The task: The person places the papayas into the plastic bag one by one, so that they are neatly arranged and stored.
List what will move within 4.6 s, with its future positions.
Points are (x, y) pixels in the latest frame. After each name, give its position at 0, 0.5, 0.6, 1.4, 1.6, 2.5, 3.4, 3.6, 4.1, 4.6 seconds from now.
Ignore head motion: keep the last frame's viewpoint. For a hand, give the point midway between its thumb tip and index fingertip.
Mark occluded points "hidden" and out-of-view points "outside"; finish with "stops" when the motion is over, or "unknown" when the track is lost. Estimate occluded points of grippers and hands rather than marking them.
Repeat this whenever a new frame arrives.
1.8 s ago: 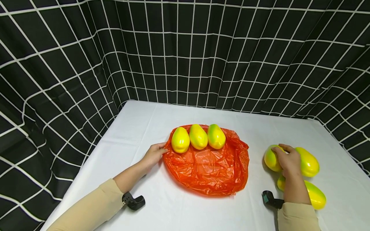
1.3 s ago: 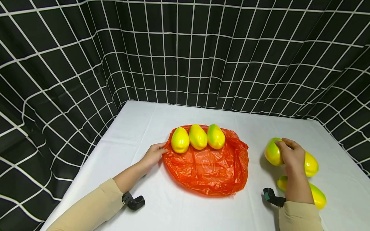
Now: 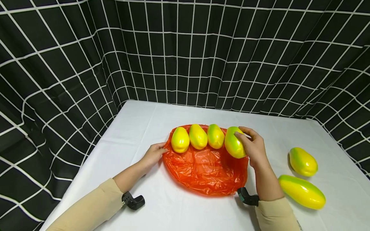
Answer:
yellow-green papaya: (236, 142) (213, 143) (209, 146) (185, 162) (182, 164) (180, 168) (180, 169) (179, 169) (179, 169) (182, 169)
right hand: (243, 129) (215, 132) (211, 134) (183, 150) (181, 153) (178, 155) (178, 157) (178, 157) (177, 157) (181, 160)

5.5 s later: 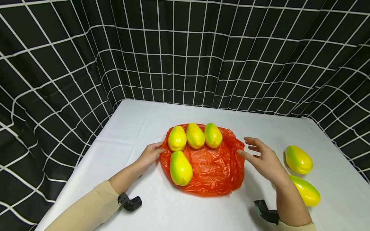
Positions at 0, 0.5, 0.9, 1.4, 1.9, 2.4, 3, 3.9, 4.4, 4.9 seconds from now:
yellow-green papaya: (304, 191) (304, 191) (304, 191) (297, 190) (297, 191) (297, 191) (298, 192) (301, 186) (285, 175) (264, 162)
right hand: (243, 144) (284, 150) (308, 163) (306, 178) (308, 185) (303, 175) (303, 177) (311, 172) unknown

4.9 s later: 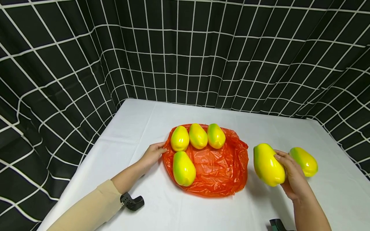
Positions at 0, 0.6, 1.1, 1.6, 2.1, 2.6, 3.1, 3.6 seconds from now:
yellow-green papaya: (269, 165) (233, 159) (211, 159) (205, 162) (202, 164) stops
right hand: (278, 155) (239, 145) (218, 146) (210, 149) (207, 152) (204, 151) (201, 153) (201, 153)

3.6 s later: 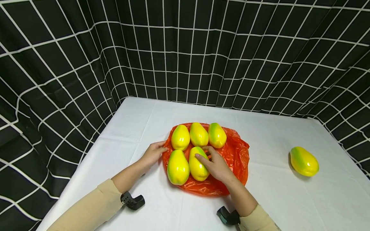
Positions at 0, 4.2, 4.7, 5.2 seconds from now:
yellow-green papaya: (304, 161) hidden hidden (272, 148)

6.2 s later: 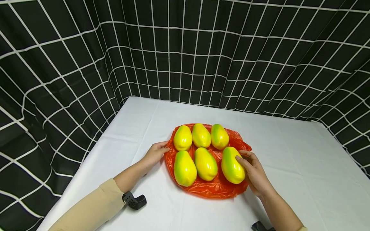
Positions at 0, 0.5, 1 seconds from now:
yellow-green papaya: (233, 165) (228, 168) (226, 169)
right hand: (242, 153) (236, 156) (232, 157)

